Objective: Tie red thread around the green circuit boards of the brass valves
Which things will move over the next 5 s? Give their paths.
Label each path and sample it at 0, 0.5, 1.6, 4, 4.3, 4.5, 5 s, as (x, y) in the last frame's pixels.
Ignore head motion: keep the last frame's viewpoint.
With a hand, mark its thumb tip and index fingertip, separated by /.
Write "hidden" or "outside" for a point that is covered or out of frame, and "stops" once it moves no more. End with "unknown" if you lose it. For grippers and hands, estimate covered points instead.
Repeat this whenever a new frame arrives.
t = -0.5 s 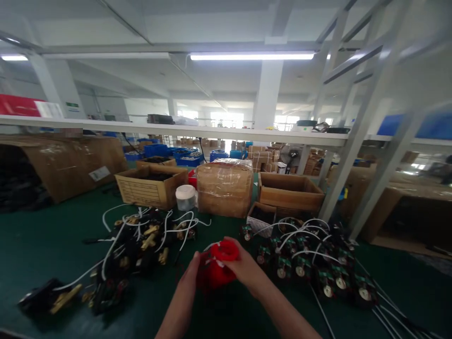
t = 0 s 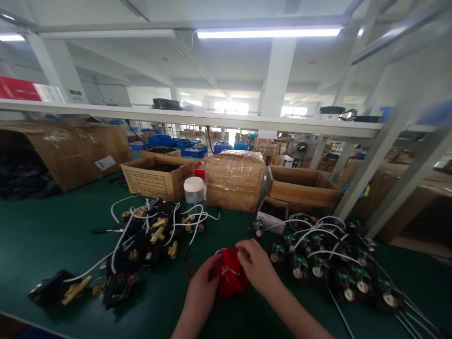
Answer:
red thread coil with white tie: (232, 258) (233, 241) (254, 278) hidden outside (204, 297) (215, 246)
red thread bundle with white tie: (227, 278) (233, 273) (218, 254) (225, 241) stops
loose red thread bunch: hidden hidden hidden (256, 295) (253, 296) (253, 294) (233, 284)
left hand: (217, 276)/(223, 256) (223, 278)/(229, 265) (207, 271)/(221, 251) unknown
right hand: (241, 253)/(235, 249) (243, 240)/(241, 247) (265, 267)/(259, 277) (252, 302)/(249, 296) (275, 308)/(263, 300) (271, 303)/(273, 276) (240, 279)/(233, 263)

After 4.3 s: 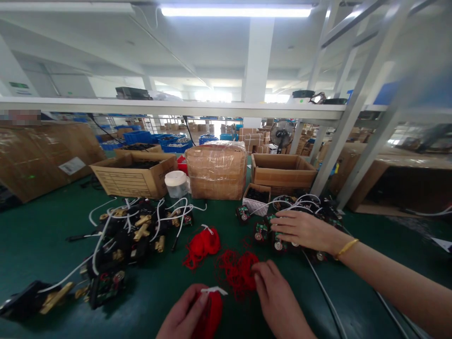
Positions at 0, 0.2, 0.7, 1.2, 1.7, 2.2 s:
red thread coil with white tie: (210, 314) (193, 281) (202, 235) (194, 237) stops
loose red thread bunch: (239, 272) (240, 271) (220, 266) (218, 266) (227, 260) (229, 255)
left hand: (209, 290)/(212, 296) (199, 263)/(199, 268) (203, 230)/(206, 231) (188, 243)/(184, 231) (217, 294)/(221, 270) (226, 264)/(232, 268)
right hand: (258, 278)/(248, 274) (256, 275)/(258, 253) (227, 260)/(220, 247) (233, 266)/(218, 247) (259, 268)/(249, 250) (242, 260)/(232, 260)

